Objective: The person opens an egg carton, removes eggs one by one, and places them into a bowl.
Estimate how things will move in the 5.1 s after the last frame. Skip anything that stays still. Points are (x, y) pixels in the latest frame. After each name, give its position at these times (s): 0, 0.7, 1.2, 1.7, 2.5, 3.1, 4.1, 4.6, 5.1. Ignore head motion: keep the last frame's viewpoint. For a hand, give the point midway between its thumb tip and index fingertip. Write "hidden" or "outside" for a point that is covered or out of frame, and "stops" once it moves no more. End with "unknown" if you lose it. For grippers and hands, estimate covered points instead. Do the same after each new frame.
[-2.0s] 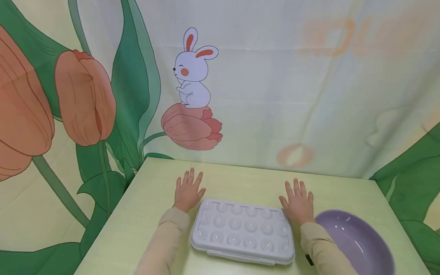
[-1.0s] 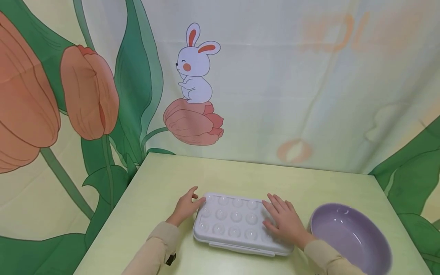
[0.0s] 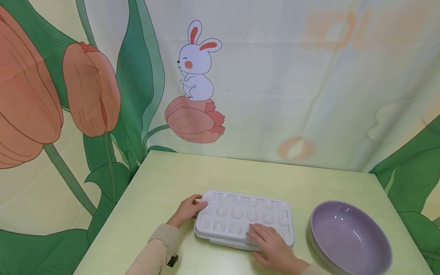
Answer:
right hand: (241, 231) (226, 240) (221, 244) (225, 237) (225, 231) (227, 231) (225, 233) (225, 232) (221, 232)

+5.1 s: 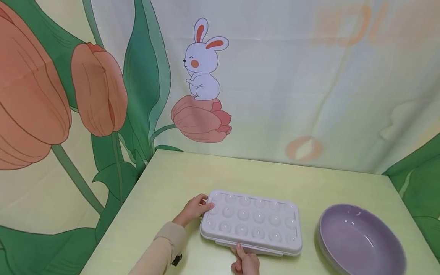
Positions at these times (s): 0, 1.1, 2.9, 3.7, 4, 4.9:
white plastic egg carton: (252, 222) (252, 222) (251, 222) (253, 221) (254, 218) (254, 209)
left hand: (208, 195) (208, 195) (200, 196) (199, 201) (200, 193) (205, 174)
right hand: (227, 234) (227, 234) (279, 239) (292, 228) (295, 217) (295, 181)

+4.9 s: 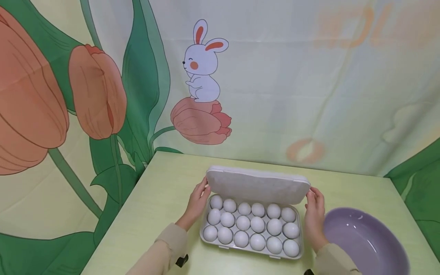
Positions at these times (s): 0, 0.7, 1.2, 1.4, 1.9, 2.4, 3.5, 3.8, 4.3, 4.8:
white egg: (291, 248) (291, 248) (291, 248) (291, 248) (291, 248) (291, 248) (289, 247) (289, 247) (289, 246) (298, 228)
left hand: (205, 176) (209, 178) (211, 182) (212, 182) (212, 185) (203, 195) (205, 201) stops
right hand: (296, 184) (287, 180) (281, 183) (281, 184) (276, 188) (273, 200) (273, 234) (272, 234) (275, 236) (284, 218)

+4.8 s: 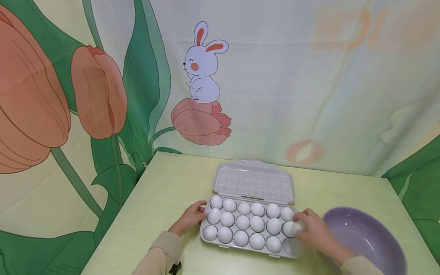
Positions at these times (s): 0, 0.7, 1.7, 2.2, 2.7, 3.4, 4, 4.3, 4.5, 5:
white egg: (297, 227) (334, 216) (336, 231) (336, 235) stops
right hand: (283, 217) (314, 204) (318, 219) (318, 222) (317, 221) (305, 201) (277, 217) stops

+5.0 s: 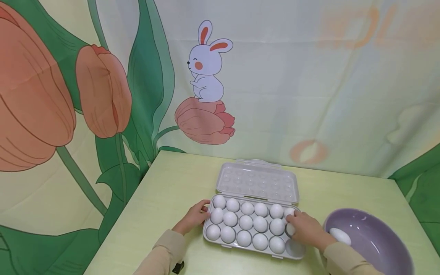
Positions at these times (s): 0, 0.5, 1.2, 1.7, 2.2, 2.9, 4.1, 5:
white egg: (291, 228) (311, 211) (349, 221) (355, 231) (355, 235) (350, 233) hidden (351, 233)
right hand: (279, 219) (297, 203) (329, 211) (335, 221) (335, 222) (330, 221) (286, 198) (276, 206)

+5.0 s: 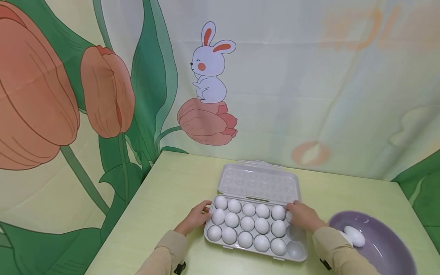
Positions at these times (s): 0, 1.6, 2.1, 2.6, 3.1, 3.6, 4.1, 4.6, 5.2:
white egg: (291, 215) (348, 216) (357, 233) (368, 251) (365, 257) (363, 259) stops
right hand: (277, 207) (326, 206) unknown

